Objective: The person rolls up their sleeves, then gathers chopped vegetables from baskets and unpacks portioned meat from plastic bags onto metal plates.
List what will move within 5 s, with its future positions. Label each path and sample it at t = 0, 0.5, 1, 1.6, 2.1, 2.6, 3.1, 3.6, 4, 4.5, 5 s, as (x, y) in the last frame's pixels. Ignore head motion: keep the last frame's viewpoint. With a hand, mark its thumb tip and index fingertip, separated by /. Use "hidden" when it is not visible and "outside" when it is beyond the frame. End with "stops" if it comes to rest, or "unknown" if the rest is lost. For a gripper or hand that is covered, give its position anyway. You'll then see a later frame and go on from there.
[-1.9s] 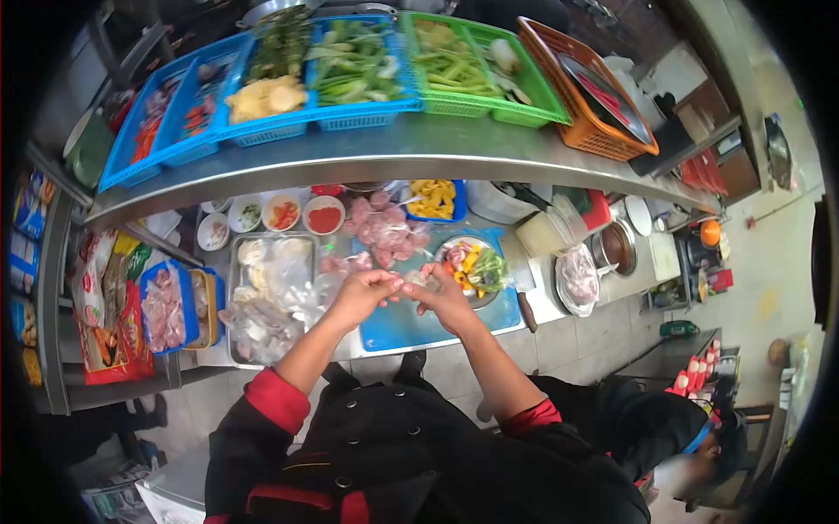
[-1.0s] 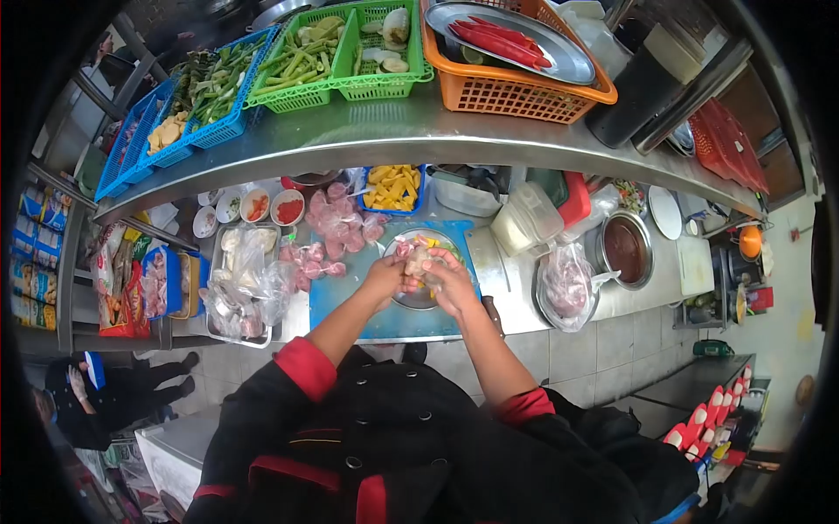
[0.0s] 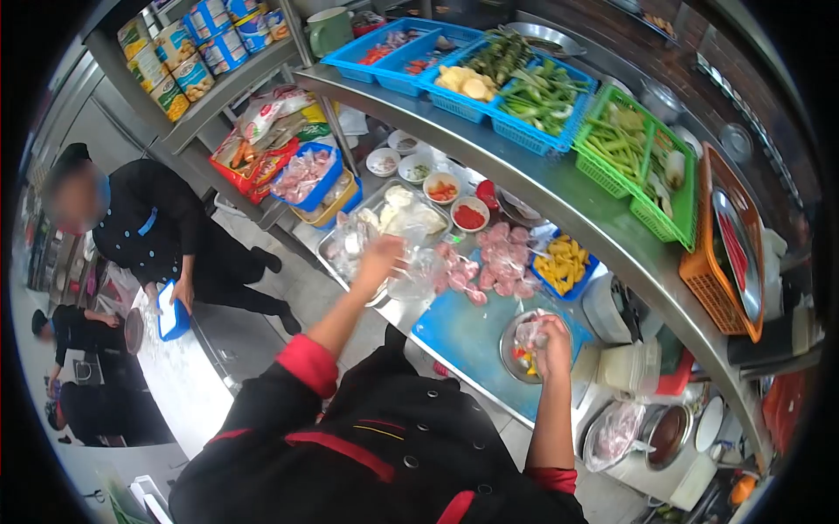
small clear plastic portion bag: (534, 331) (367, 203) hidden hidden hidden hidden hidden hidden hidden hidden hidden
blue tub of bagged meat stacked on a yellow tub: (305, 176) (305, 176) (311, 185) (319, 186) (286, 202) (266, 248) (270, 235) (280, 221) (281, 220) (278, 210) (278, 218)
left hand: (401, 243)/(402, 245) (290, 193)/(298, 199) (296, 206)/(295, 207) (301, 204)/(306, 207) (264, 216)/(276, 214) (245, 248)/(259, 246) (247, 243)/(262, 241) (254, 232)/(268, 231) (255, 232)/(270, 231) (256, 223)/(269, 222) (254, 231)/(268, 229)
right hand: (541, 322)/(539, 317) (366, 212)/(374, 191) (350, 184)/(359, 171) (350, 183)/(352, 185) (320, 194)/(322, 184) (329, 198)/(325, 181) (334, 197)/(333, 189) (339, 175)/(340, 175) (339, 188)/(341, 187) (341, 187)/(340, 187) (333, 168)/(333, 169)

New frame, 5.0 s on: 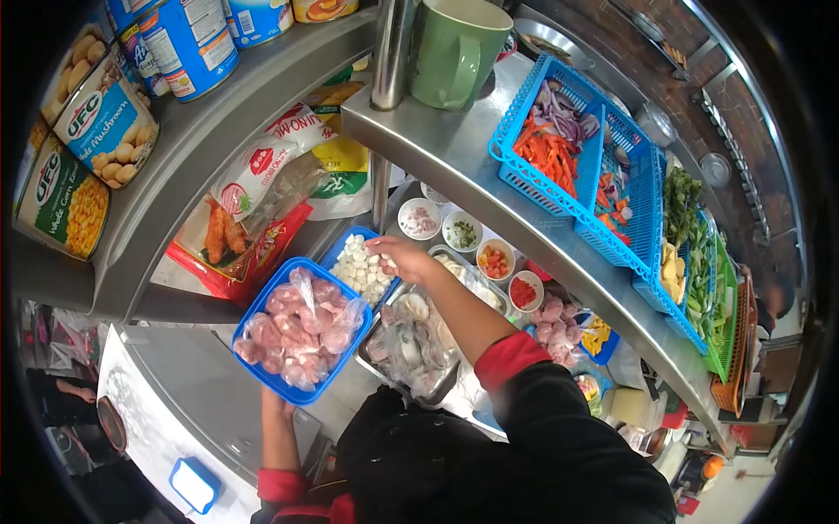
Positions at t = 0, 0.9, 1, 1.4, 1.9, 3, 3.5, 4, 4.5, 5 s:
metal plate of mixed vegetables: (586, 393) (586, 393) (586, 393) (586, 393) (586, 393) (581, 422) (656, 467) (683, 455) (685, 427) (686, 427)
blue tub of bagged meat stacked on a yellow tub: (302, 329) (351, 272) (353, 266) (350, 260) (378, 276) stops
handful of white quail eggs: (387, 263) hidden hidden hidden hidden (558, 431) (558, 431) (558, 431) hidden hidden
left hand: (272, 353)/(288, 343) (318, 294)/(329, 284) (321, 290)/(329, 282) (313, 289)/(312, 275) (408, 387)/(409, 388) (550, 437)/(546, 430) (593, 456)/(596, 450) (610, 464)/(611, 457) (669, 472)/(671, 461) (733, 429)/(738, 424)
right hand: (370, 245)/(367, 244) (405, 229)/(399, 256) (404, 224)/(398, 250) (398, 224)/(393, 235) (557, 395)/(550, 396) (574, 438)/(576, 427) (638, 492)/(643, 483) (670, 465)/(670, 466) (676, 434)/(672, 431) (683, 447)/(683, 443)

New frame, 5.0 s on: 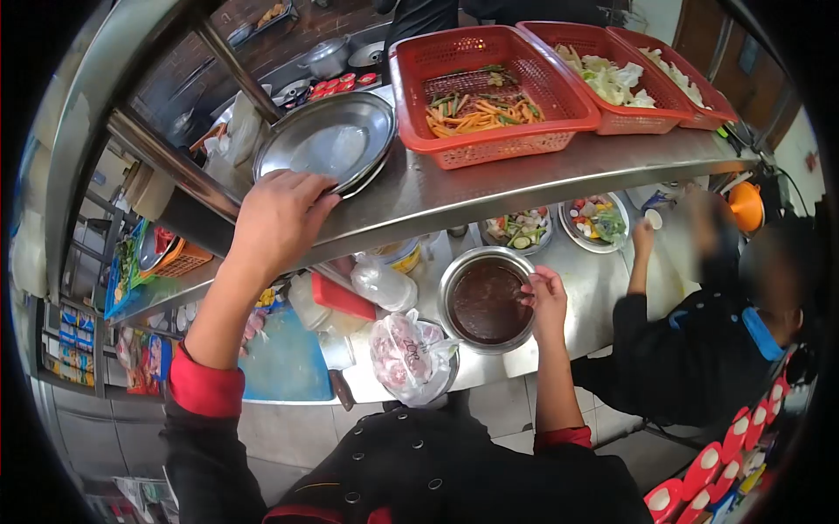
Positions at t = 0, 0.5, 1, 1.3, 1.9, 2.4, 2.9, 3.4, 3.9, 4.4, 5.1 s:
shiny round metal plate: (325, 144) (282, 110) (425, 345) (460, 330) (459, 359) (386, 332) (377, 344) (346, 355) (360, 350) (363, 348) (374, 357)
handful of carrot and green bean strips: hidden hidden hidden hidden hidden hidden hidden hidden hidden (451, 133) (433, 133)
left hand: (330, 199)/(326, 180) (237, 105)/(242, 100) (392, 430)/(416, 424) (406, 423)/(381, 347) (380, 343)/(404, 339) (312, 326)/(347, 313) (298, 347)/(338, 331) (271, 371)/(310, 349) (288, 376)/(325, 351) (292, 377)/(329, 347) (308, 385)/(341, 355)
right hand: (535, 274)/(537, 266) (522, 273)/(522, 264) (528, 303)/(501, 256) (528, 342)/(541, 278) (542, 383)/(547, 322) (536, 336)/(562, 255) (434, 112)/(441, 95) (482, 129)/(483, 117) (501, 81)/(495, 72) (444, 116)/(437, 88) (432, 142)/(419, 111)

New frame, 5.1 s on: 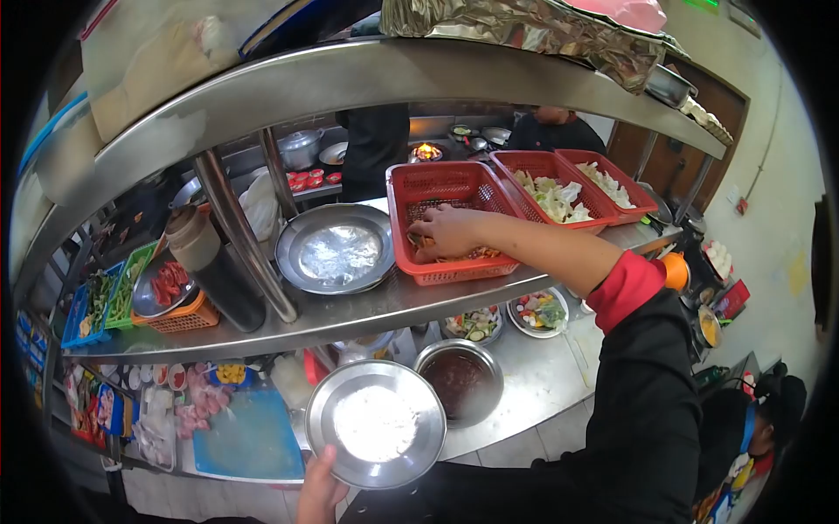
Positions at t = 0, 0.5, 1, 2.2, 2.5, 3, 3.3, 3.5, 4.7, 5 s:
shiny round metal plate: (375, 423) (388, 423) (337, 451) (165, 463) (137, 428) (119, 413) (109, 405) (104, 401) (107, 413) (106, 413)
handful of carrot and green bean strips: (426, 245) (443, 219) (286, 397) (157, 466) (128, 430) (111, 415) (101, 408) (97, 404) (103, 419) (102, 419)
handful of red pepper strips: hidden hidden hidden hidden (73, 331) (73, 331) (74, 332) (66, 324) (95, 404) (96, 405)
left hand: (327, 444)/(346, 422) (339, 452)/(355, 434) (275, 480)/(302, 465) (134, 477)/(145, 471) (104, 435)/(115, 432) (89, 413)/(99, 412) (80, 401)/(90, 402) (75, 396)/(86, 398) (78, 408)/(87, 407) (77, 408)/(86, 406)
right hand: (428, 253)/(416, 226) (437, 219)/(438, 210) (276, 424)/(265, 418) (86, 416)/(82, 409) (48, 337)/(43, 331) (68, 330)/(67, 326) (72, 335)/(71, 331) (62, 326)/(63, 323) (75, 309)/(76, 301) (78, 313)/(77, 307)

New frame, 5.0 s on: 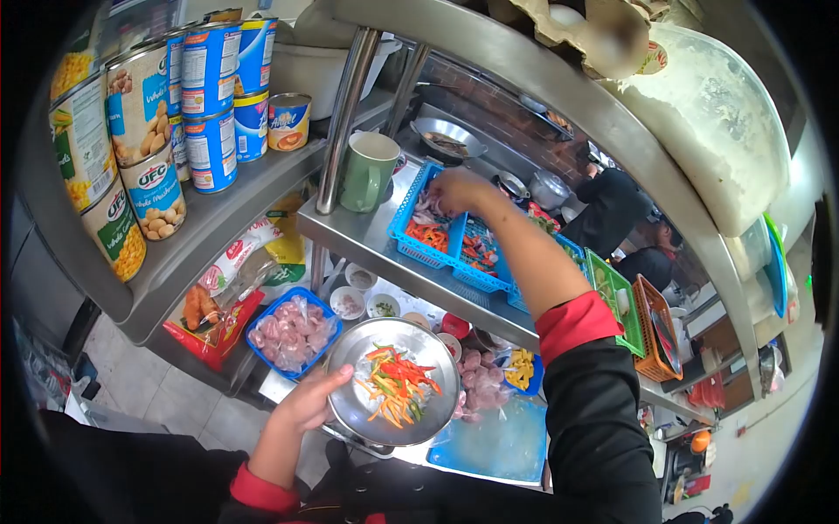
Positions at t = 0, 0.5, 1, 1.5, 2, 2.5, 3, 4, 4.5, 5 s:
shiny round metal plate: (392, 381) (397, 386) (462, 424) (496, 453) stops
handful of carrot and green bean strips: (392, 394) (399, 400) (465, 440) (498, 459) stops
handful of red pepper strips: (404, 372) (410, 378) (475, 430) (503, 452) stops
handful of sliced red onion: (435, 199) (462, 169) (490, 423) (499, 449) stops
small plastic bag of pink meat: hidden hidden hidden hidden hidden hidden (299, 340) (278, 330) (351, 325) (539, 426)
left hand: (347, 364)/(364, 361) (359, 376)/(372, 373) (457, 416)/(455, 413) (484, 440)/(477, 441) (463, 442)/(454, 433) (401, 466)/(390, 456) (299, 326)/(295, 317) (273, 323)/(272, 318) (353, 327)/(356, 312) (540, 423)/(539, 418)
right hand: (442, 207)/(433, 193) (462, 176)/(455, 168) (521, 423)/(508, 424) (553, 460)/(550, 457) (555, 461)/(554, 458) (532, 447)/(530, 443) (506, 428)/(502, 413) (489, 416)/(487, 403) (511, 408)/(510, 396) (542, 436)/(539, 420)

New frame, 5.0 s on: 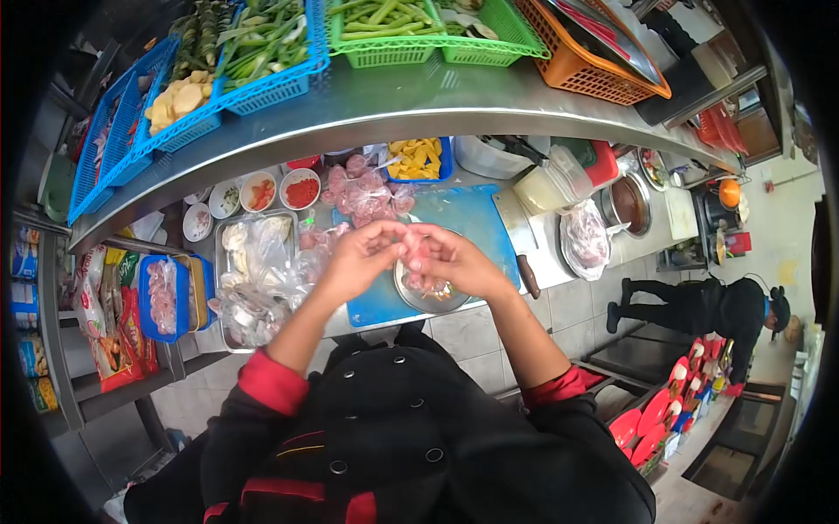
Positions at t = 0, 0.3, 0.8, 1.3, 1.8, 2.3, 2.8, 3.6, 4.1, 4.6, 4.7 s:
small plastic bag of pink meat: (414, 249) (438, 248) (449, 247) (464, 231) (445, 244) (445, 232) (430, 244) (443, 264) (445, 260) (442, 263) (441, 266)
left hand: (402, 249)/(400, 238) (441, 255)/(433, 253) (442, 250)/(443, 249) (445, 220)/(447, 220) (442, 235)/(441, 232) (441, 223)/(445, 226) (426, 233)/(433, 238) (429, 250)/(435, 255) stops
right hand: (416, 269)/(406, 240) (439, 262)/(441, 233) (457, 257)/(454, 231) (472, 231)/(460, 206) (453, 245)/(451, 226) (451, 237)/(445, 214) (435, 248)/(430, 229) (455, 253)/(451, 248) (454, 256)/(447, 248) (448, 257)/(441, 251) (443, 261)/(438, 254)

